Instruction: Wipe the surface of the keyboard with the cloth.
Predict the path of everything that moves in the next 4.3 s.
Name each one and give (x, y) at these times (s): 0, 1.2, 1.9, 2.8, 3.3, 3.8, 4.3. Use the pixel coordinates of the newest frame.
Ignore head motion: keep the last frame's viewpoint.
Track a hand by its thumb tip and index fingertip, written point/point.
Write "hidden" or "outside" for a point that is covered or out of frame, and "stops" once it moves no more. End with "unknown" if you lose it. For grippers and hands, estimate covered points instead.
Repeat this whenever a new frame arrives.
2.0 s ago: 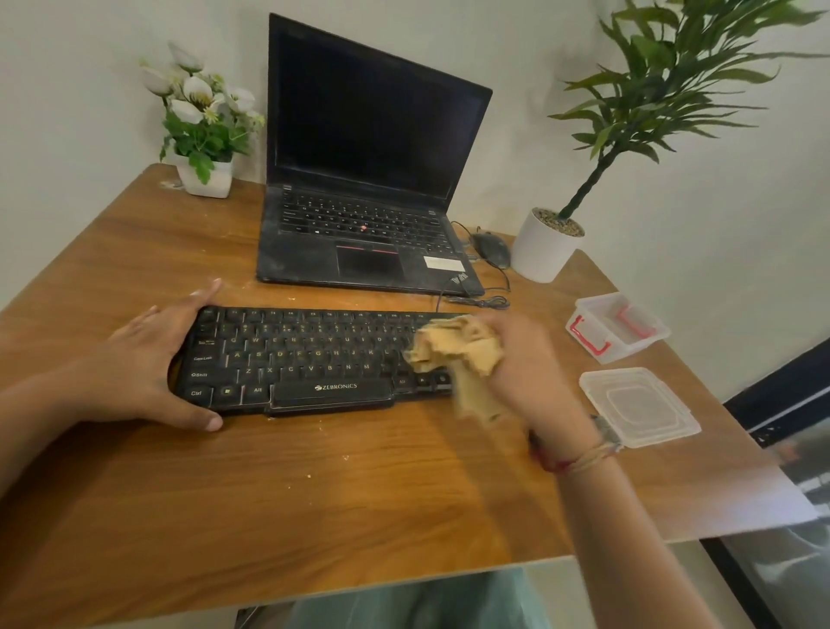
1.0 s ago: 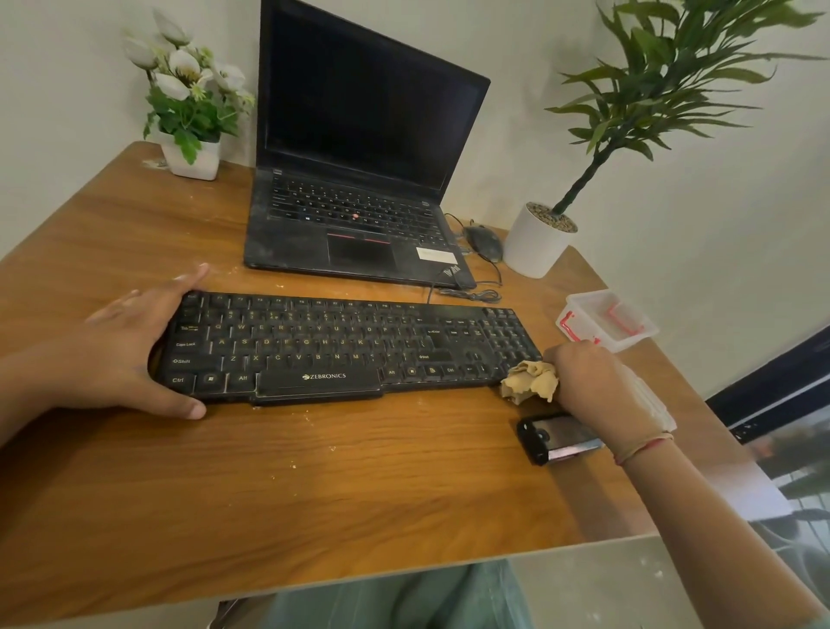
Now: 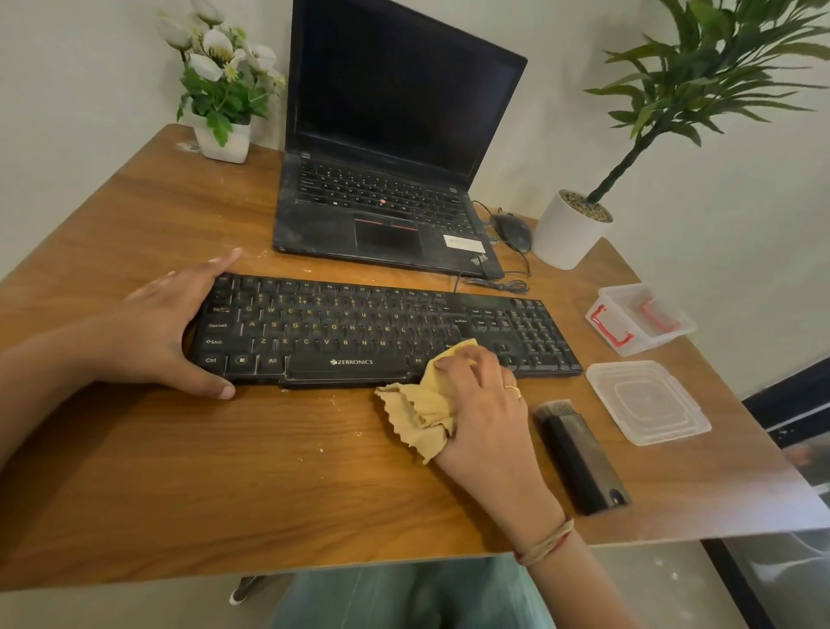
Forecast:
yellow cleaning cloth: (423, 405) (467, 390) (492, 346) (250, 413) (198, 440) (217, 423) (211, 264)
left hand: (229, 396)/(247, 251) (224, 400)/(248, 250) (228, 404)/(245, 248) (218, 398)/(229, 240) (225, 393)/(234, 239) (226, 387)/(234, 242) (227, 398)/(245, 260)
right hand: (404, 415)/(431, 364) (499, 371)/(483, 366) (503, 348)/(496, 342) (279, 410)/(273, 395) (237, 404)/(209, 383) (250, 426)/(238, 410) (201, 250)/(204, 253)

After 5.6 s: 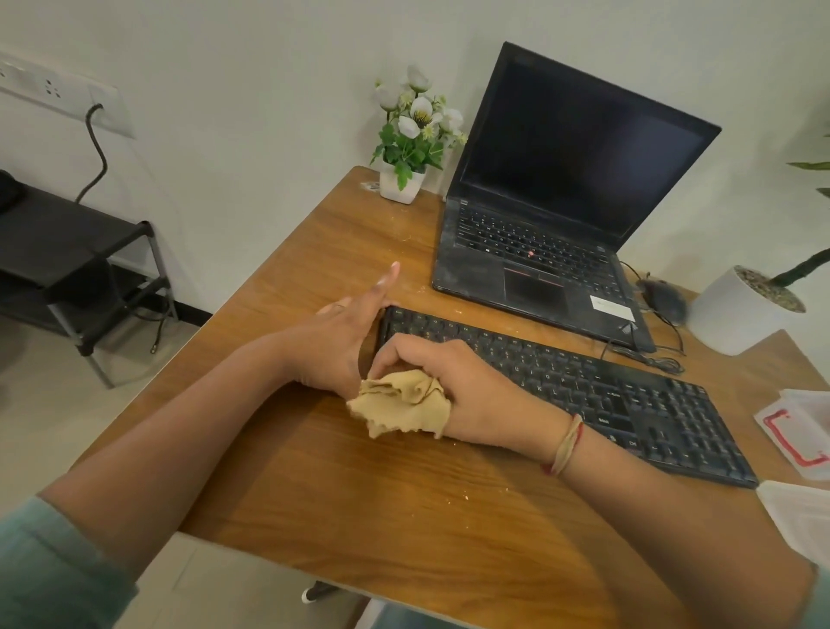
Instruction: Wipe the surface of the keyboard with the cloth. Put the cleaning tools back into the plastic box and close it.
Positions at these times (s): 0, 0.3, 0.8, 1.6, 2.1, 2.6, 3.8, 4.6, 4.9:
black computer keyboard: (558, 386) (558, 386) (558, 386) (558, 386) (558, 386) (558, 386) (558, 380) (562, 365) (560, 361)
yellow cleaning cloth: (402, 405) (394, 299) (484, 337) (692, 389) outside (765, 604) (783, 610) stops
left hand: (393, 409)/(397, 258) (399, 422)/(413, 303) (393, 426)/(407, 271) (402, 423)/(409, 270) (395, 419)/(407, 268) (397, 421)/(409, 269) (490, 349)/(409, 250) (498, 312)/(422, 242) (500, 307)/(426, 238)
right hand: (376, 408)/(375, 385) (399, 291)/(396, 286) (513, 337)/(508, 343) (701, 376)/(706, 351) outside outside/(775, 540) (718, 409)/(713, 432) (711, 396)/(709, 422) (704, 394)/(702, 410)

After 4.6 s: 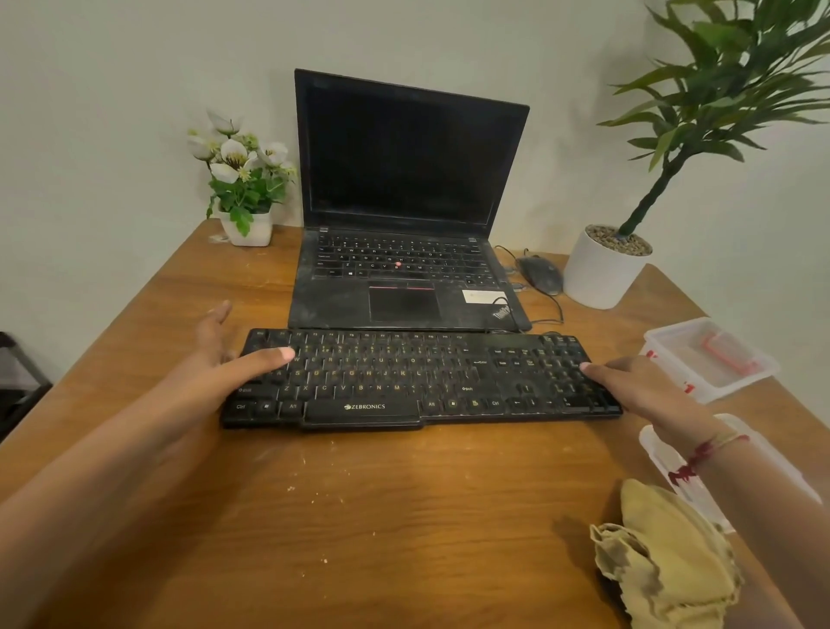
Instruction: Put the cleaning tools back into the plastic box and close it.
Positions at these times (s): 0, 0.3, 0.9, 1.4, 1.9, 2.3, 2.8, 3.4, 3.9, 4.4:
yellow cleaning cloth: (669, 558) (669, 558) (669, 558) (669, 558) (671, 560) (658, 562) (679, 564) (670, 544) (646, 501) (643, 465)
left hand: (291, 357)/(242, 292) (290, 351)/(248, 285) (319, 361)/(250, 291) (543, 483)/(523, 406) (688, 553)/(635, 514) (661, 570)/(634, 539) (669, 566)/(654, 546) (620, 513)/(619, 510) (616, 505)/(597, 491) (578, 408)/(569, 414)
right hand: (581, 360)/(589, 383) (578, 357)/(584, 372) (577, 353)/(598, 338) (675, 458)/(657, 433) (715, 503)/(695, 498) (687, 507)/(685, 496) (714, 517)/(718, 498) (805, 523)/(662, 444) (693, 445)/(679, 434) (715, 423)/(695, 421)

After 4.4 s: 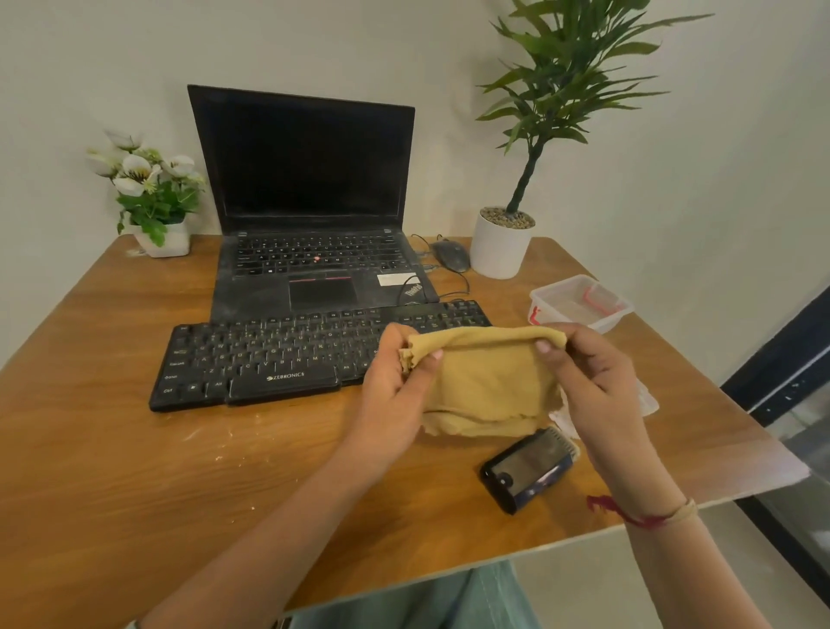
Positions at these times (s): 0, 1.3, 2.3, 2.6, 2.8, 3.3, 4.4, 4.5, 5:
yellow cleaning cloth: (488, 379) (591, 300) stops
black cleaning brush: (528, 469) (528, 469) (528, 469) (528, 469) (528, 469) (536, 465) (562, 313) (567, 298) (574, 295)
left hand: (438, 344)/(434, 351) (583, 307)/(576, 291) (577, 322)/(567, 331) (581, 319)/(556, 336) (585, 307)/(575, 317) (575, 457)/(530, 420) (580, 320)/(552, 287) (578, 315)/(554, 270) (561, 333)/(567, 297)
right hand: (535, 339)/(522, 341) (600, 282)/(588, 285) (589, 311)/(583, 319) (581, 319)/(566, 316) (590, 301)/(581, 292) (564, 424)/(545, 404) (565, 327)/(538, 293) (570, 311)/(545, 282) (593, 306)/(567, 285)

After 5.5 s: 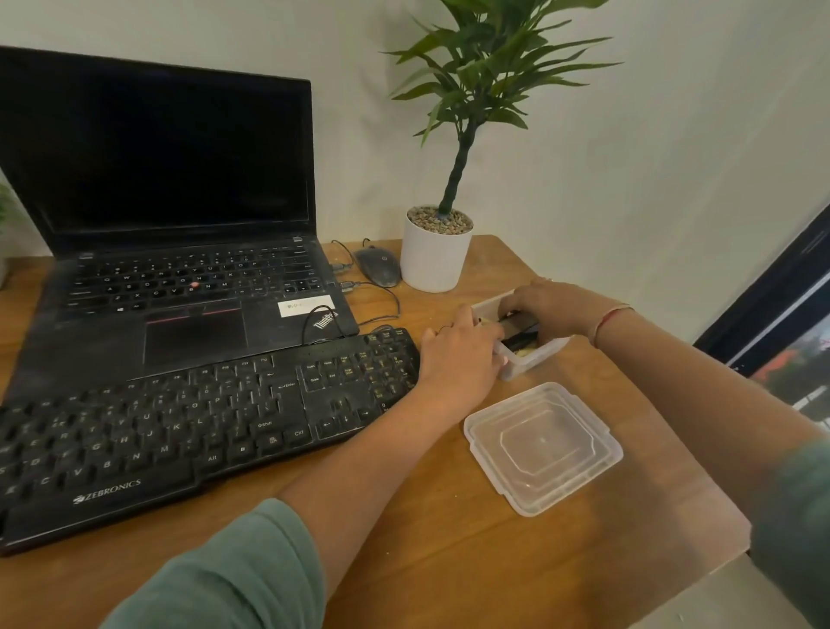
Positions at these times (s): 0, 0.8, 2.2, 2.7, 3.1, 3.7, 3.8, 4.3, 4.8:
clear plastic lid: (542, 447) (542, 447) (569, 320) (529, 314) (521, 316) (522, 323) stops
left hand: (504, 346)/(502, 328) (508, 358)/(497, 330) (525, 342)/(515, 354) (495, 317)/(480, 320) (482, 310)/(466, 307) (476, 315)/(467, 318) (476, 315)/(467, 319) (476, 319)/(466, 316) (486, 322)/(458, 308)
right hand: (530, 339)/(499, 320) (543, 339)/(518, 317) (677, 272)/(617, 299) (561, 285)/(558, 304) (559, 297)/(556, 315) (547, 311)/(553, 322) (546, 312)/(553, 324) (552, 307)/(552, 308) (561, 305)/(557, 301)

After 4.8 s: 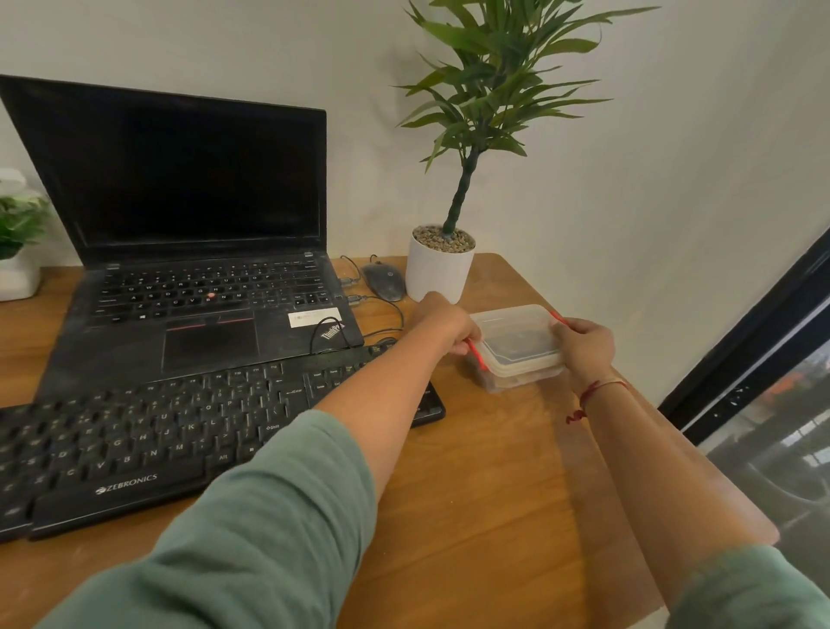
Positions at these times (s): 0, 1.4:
clear plastic lid: (519, 338) (500, 316)
clear plastic box with red clips: (517, 355) (499, 329)
left hand: (485, 336)/(459, 322) (488, 341)/(480, 338)
right hand: (558, 322)/(555, 318) (545, 323)/(524, 311)

